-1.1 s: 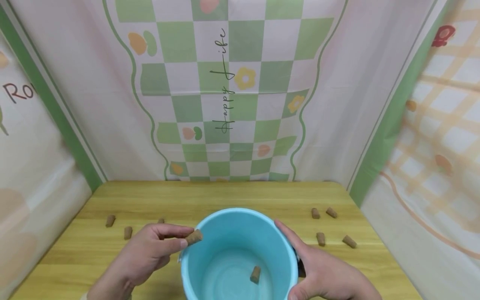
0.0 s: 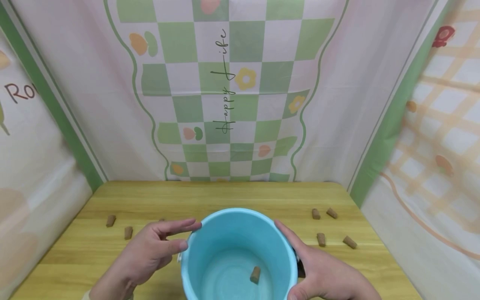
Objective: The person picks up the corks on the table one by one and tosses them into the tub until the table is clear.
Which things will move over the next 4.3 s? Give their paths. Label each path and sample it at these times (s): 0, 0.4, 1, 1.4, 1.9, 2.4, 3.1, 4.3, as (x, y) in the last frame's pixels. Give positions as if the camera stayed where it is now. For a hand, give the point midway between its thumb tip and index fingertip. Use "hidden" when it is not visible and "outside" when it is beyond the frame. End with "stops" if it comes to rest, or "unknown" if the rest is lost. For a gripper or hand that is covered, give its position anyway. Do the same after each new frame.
left hand: (203, 231) (197, 227) (168, 209) (136, 200) (124, 208) (119, 214) (118, 219) (119, 219)

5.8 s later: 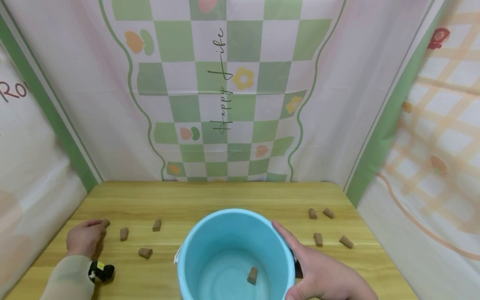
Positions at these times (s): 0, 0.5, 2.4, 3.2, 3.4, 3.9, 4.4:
brown cork: (105, 224) (105, 223) (104, 223) (119, 202) (126, 196) (140, 190) (157, 193)
left hand: (114, 221) (113, 219) (113, 220) (128, 199) (134, 192) (148, 187) (166, 192)

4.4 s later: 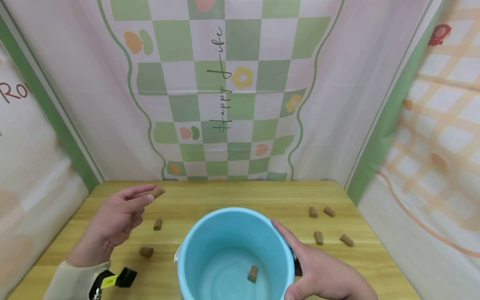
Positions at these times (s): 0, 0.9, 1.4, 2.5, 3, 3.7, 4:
brown cork: (157, 193) (183, 210) (191, 219) (195, 228) (256, 293) stops
left hand: (166, 191) (192, 211) (198, 220) (203, 228) (203, 226) (197, 223) (193, 220)

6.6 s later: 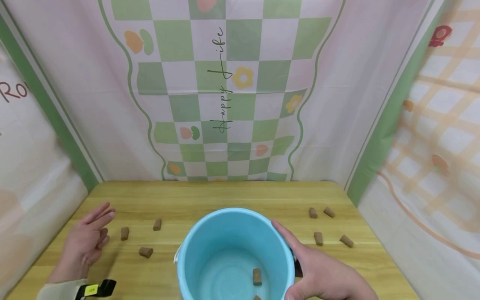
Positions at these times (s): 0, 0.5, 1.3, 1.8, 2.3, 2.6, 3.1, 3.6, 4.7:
brown cork: (125, 233) (125, 233) (125, 233) (125, 233) (125, 232) (120, 232) (117, 231) (118, 231) (118, 226)
left hand: (122, 207) (123, 222) (133, 227) (135, 225) (135, 225) (128, 226) (127, 226) (130, 227) (130, 223)

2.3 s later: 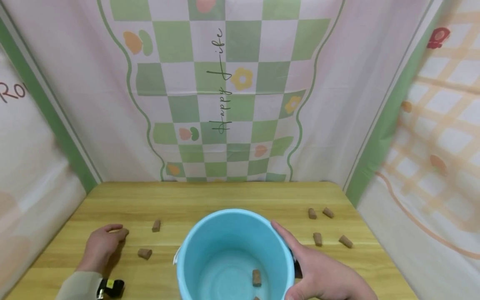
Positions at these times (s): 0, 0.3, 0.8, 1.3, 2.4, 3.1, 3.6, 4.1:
brown cork: (124, 234) (119, 233) (116, 233) (117, 233) (118, 227) (131, 211) (144, 208) (154, 208)
left hand: (134, 227) (127, 228) (126, 227) (129, 228) (129, 224) (140, 206) (153, 205) (162, 206)

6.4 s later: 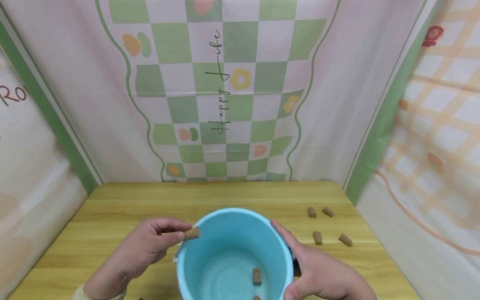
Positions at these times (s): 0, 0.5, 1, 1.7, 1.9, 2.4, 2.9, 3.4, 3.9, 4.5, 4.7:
brown cork: (191, 233) (194, 236) (209, 257) (234, 289) stops
left hand: (198, 232) (199, 229) (192, 218) (184, 215) (182, 213) (171, 210) (160, 206) (151, 211) (148, 219) (146, 239) (147, 241)

